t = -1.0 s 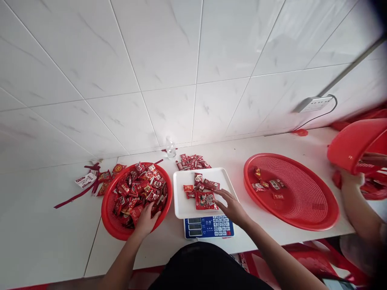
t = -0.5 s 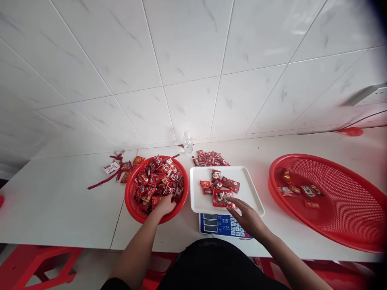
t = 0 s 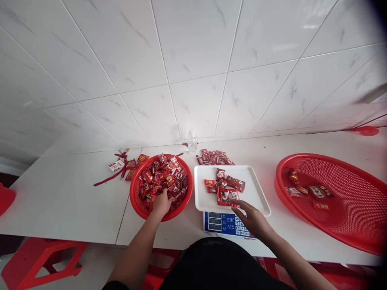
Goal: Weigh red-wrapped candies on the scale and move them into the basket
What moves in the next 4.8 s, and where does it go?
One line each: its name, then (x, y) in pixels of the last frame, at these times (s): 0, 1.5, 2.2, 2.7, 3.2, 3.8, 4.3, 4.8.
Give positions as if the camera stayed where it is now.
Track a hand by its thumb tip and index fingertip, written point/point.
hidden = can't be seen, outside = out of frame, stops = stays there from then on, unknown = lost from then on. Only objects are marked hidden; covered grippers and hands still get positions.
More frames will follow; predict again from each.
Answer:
red and white candy bar: hidden hidden (192, 193) (232, 207) (214, 203) hidden hidden hidden
left hand: (170, 198)/(168, 191) (175, 199)/(177, 196) (195, 199)/(190, 183) (228, 211)/(226, 199) (210, 206)/(210, 199) (184, 182)/(183, 180) (184, 182)/(173, 170) (167, 179)/(164, 173)
right hand: (233, 207)/(228, 201) (238, 222)/(231, 216) (227, 207)/(219, 200) (242, 210)/(236, 216) (228, 216)/(224, 219) (233, 216)/(226, 213) (233, 214)/(226, 212) (236, 216)/(229, 212)

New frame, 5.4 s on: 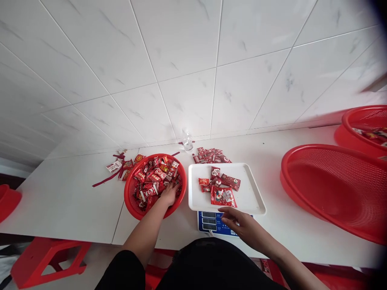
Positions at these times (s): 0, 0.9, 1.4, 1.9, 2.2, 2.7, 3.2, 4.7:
large red snack packet: (223, 197) (220, 197) (259, 189) (322, 201) stops
long dark red candy packet: (231, 181) (231, 181) (231, 181) (231, 181) (227, 178) (245, 176) hidden hidden
dark red candy with white label: (215, 172) (215, 172) (215, 172) (215, 172) (215, 172) (241, 174) hidden hidden
handful of small red candies: hidden (160, 186) (160, 194) (164, 194) (166, 198) (167, 197) (168, 196) (214, 187)
left hand: (176, 194)/(181, 186) (164, 183)/(161, 179) (159, 185)/(161, 180) (161, 186)/(164, 182) (163, 188)/(165, 185) (166, 188)/(168, 184) (166, 188)/(167, 185) (211, 175)/(213, 175)
right hand: (223, 216)/(217, 212) (225, 198)/(219, 192) (268, 190)/(266, 186) (221, 187)/(222, 173) (211, 184)/(210, 177) (240, 175)/(242, 173) (263, 173)/(271, 165) (297, 184)/(300, 180)

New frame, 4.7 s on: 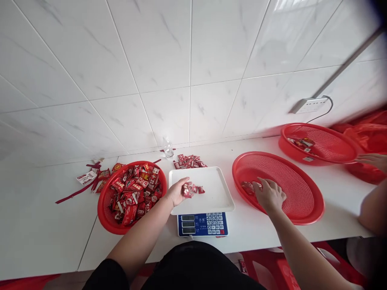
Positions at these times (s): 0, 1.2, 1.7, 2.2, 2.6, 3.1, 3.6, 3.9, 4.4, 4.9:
red packet with black logo: hidden hidden hidden hidden hidden (130, 213) (168, 222) (178, 227) (185, 196) (188, 199)
pinkish red candy packet: hidden hidden hidden hidden hidden hidden (162, 227) (172, 231) (178, 211) (177, 215)
left hand: (188, 178)/(190, 178) (161, 190)/(165, 185) (153, 208)/(154, 197) (155, 205)/(155, 198) (149, 195)/(148, 189) (131, 186)/(134, 183) (178, 203)/(181, 206) (185, 208)/(187, 211) (176, 192)/(179, 193) (179, 193)/(180, 193)
right hand: (254, 181)/(257, 179) (198, 196)/(197, 188) (207, 198)/(205, 192) (207, 200)/(204, 195) (208, 202)/(205, 197) (206, 202)/(203, 197) (189, 215)/(185, 207) (195, 210)/(194, 211) (203, 201)/(199, 202) (194, 200)/(193, 203)

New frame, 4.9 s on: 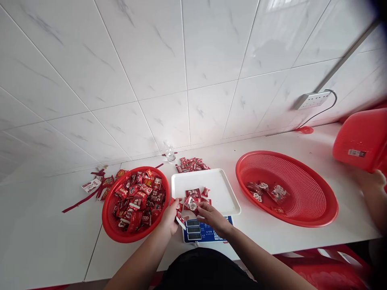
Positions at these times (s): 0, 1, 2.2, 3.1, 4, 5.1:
pinkish red candy packet: (181, 221) (193, 222) (208, 202) (212, 196) stops
small dark red candy: hidden hidden (200, 209) (215, 204) (203, 213) (176, 217)
left hand: (182, 198)/(183, 198) (192, 216)/(193, 218) (195, 209)/(191, 201) (165, 214)/(163, 207) (163, 218)/(161, 216) (174, 220)/(178, 215)
right hand: (198, 205)/(196, 208) (193, 226)/(197, 231) (215, 208)/(206, 208) (215, 204)/(215, 207) (205, 219)/(205, 223) (176, 225)/(178, 228)

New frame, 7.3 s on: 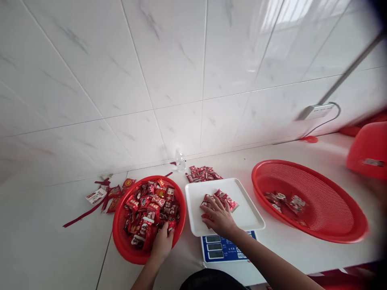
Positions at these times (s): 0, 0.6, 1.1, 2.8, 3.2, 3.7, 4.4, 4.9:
red packet with black logo: (208, 217) (216, 219) stops
dark red and white candy: hidden hidden hidden (139, 218) (139, 217) (192, 251) (198, 265) (163, 221)
left hand: (171, 229)/(172, 223) (175, 225)/(177, 214) (172, 232)/(176, 217) (144, 215)/(145, 207) (144, 214)/(145, 211) (187, 262)/(187, 261) (196, 264)/(193, 267) (163, 225)/(165, 215)
right hand: (205, 219)/(202, 207) (218, 234)/(214, 224) (220, 238)/(216, 228) (219, 241)/(213, 233) (218, 242)/(213, 233) (202, 258)/(199, 255) (200, 252)/(208, 270) (207, 252)/(212, 267)

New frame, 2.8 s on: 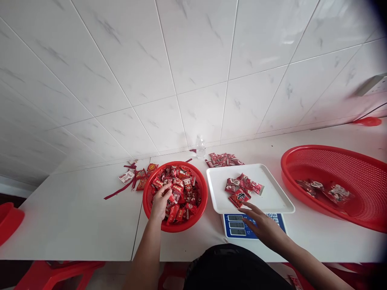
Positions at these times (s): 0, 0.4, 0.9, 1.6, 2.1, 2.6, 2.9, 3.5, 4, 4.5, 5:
dark red and white candy: (167, 192) (168, 190) (218, 219) (225, 230) (187, 197) hidden hidden hidden hidden hidden hidden
left hand: (172, 189)/(171, 184) (172, 189)/(172, 186) (214, 227)/(214, 227) (224, 228)/(220, 232) (187, 200)/(189, 193) (197, 199)/(196, 194) (181, 199)/(184, 200) (164, 195)/(168, 190) (194, 203)/(197, 195) (198, 208)/(199, 193) (195, 203)/(194, 197)
right hand: (243, 217)/(236, 211) (243, 217)/(236, 211) (229, 225)/(224, 224) (228, 219)/(235, 235) (233, 221)/(238, 235) (235, 223)/(236, 232) (233, 226)/(232, 232) (232, 227)/(232, 233) (231, 226)/(230, 232) (233, 227)/(232, 232) (236, 229)/(234, 233)

